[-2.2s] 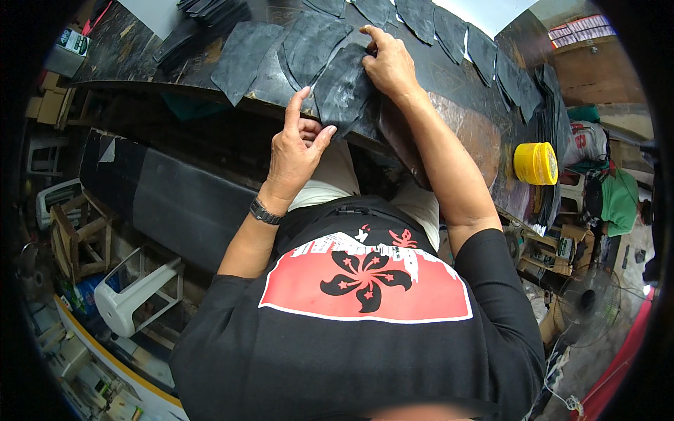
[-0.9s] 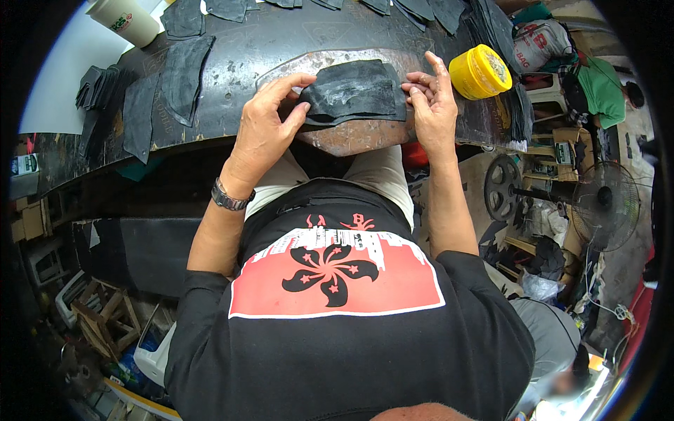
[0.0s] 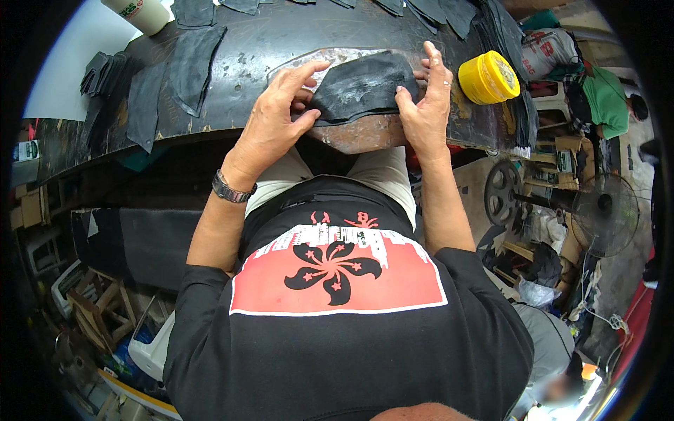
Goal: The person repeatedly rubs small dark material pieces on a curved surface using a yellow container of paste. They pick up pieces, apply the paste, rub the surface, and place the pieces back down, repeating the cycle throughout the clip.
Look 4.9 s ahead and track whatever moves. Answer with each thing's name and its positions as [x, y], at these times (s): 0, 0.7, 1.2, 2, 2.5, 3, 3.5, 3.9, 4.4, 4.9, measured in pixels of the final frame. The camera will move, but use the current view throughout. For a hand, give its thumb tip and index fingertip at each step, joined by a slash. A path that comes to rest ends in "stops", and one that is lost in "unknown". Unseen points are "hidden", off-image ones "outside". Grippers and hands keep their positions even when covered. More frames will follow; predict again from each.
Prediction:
dark leather piece: [361, 86] [380, 83] [362, 90] [375, 84] [277, 56] [379, 105] [373, 93] [369, 93] [356, 92] [325, 91]
left hand: [314, 112]/[326, 63] [311, 99]/[315, 46] [329, 75]/[315, 41] [331, 93]/[327, 40] [233, 47]/outside [303, 72]/[304, 5] [312, 101]/[323, 51] [311, 108]/[330, 68] [309, 102]/[328, 62] [306, 96]/[317, 57]
right hand: [404, 90]/[427, 46] [339, 110]/[334, 50] [358, 108]/[402, 36] [415, 87]/[449, 57] [403, 94]/[434, 61] [414, 97]/[432, 55] [398, 65]/[425, 15] [396, 59]/[424, 16] [396, 66]/[424, 28] [382, 63]/[404, 19]

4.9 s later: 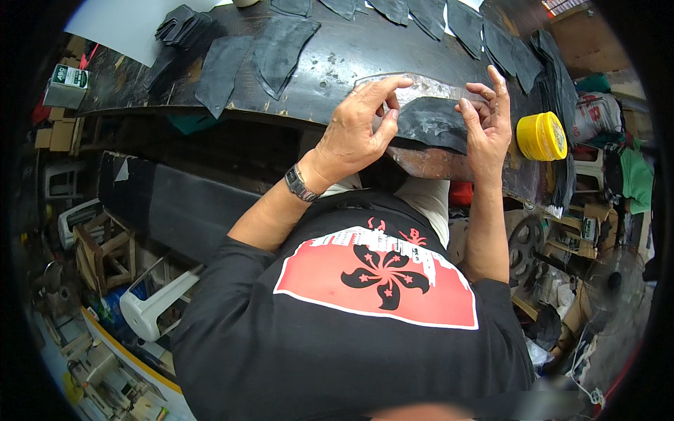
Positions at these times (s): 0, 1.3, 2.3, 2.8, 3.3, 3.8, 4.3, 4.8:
small stack of dark leather pieces: [280, 53] [281, 69] [434, 102] [439, 122] [456, 123] [443, 120] stops
left hand: [389, 112]/[409, 81] [265, 96]/[247, 75] [402, 118]/[399, 70] [417, 133]/[423, 101] [443, 141]/[474, 101] [414, 127]/[428, 90] [403, 130]/[413, 125] [405, 136]/[421, 116]
right hand: [459, 101]/[487, 67] [296, 45]/[300, 13] [477, 111]/[506, 73] [463, 143]/[486, 111] [479, 140]/[518, 104] [469, 140]/[506, 102] [465, 138]/[491, 107] [493, 131]/[528, 105]

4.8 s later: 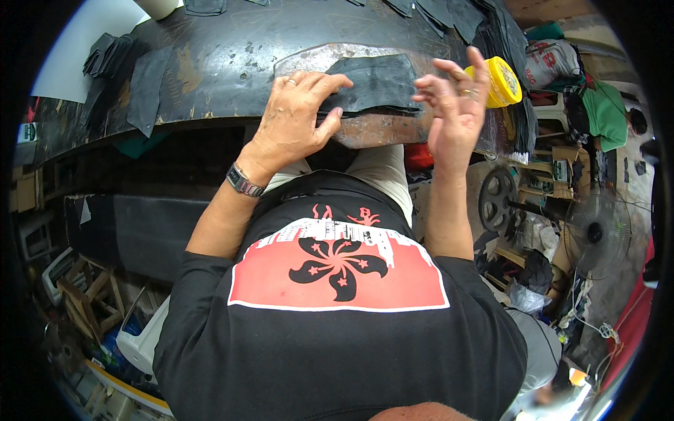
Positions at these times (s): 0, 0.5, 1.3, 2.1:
dark leather piece: [147, 88] [147, 88] [147, 88] [366, 85]
left hand: [336, 109]/[349, 84] [314, 74]/[323, 41] [140, 102]/[127, 102] [341, 64]/[351, 47]
right hand: [431, 84]/[468, 51] [394, 90]/[425, 45] [439, 84]/[467, 65] [414, 82]/[446, 41]

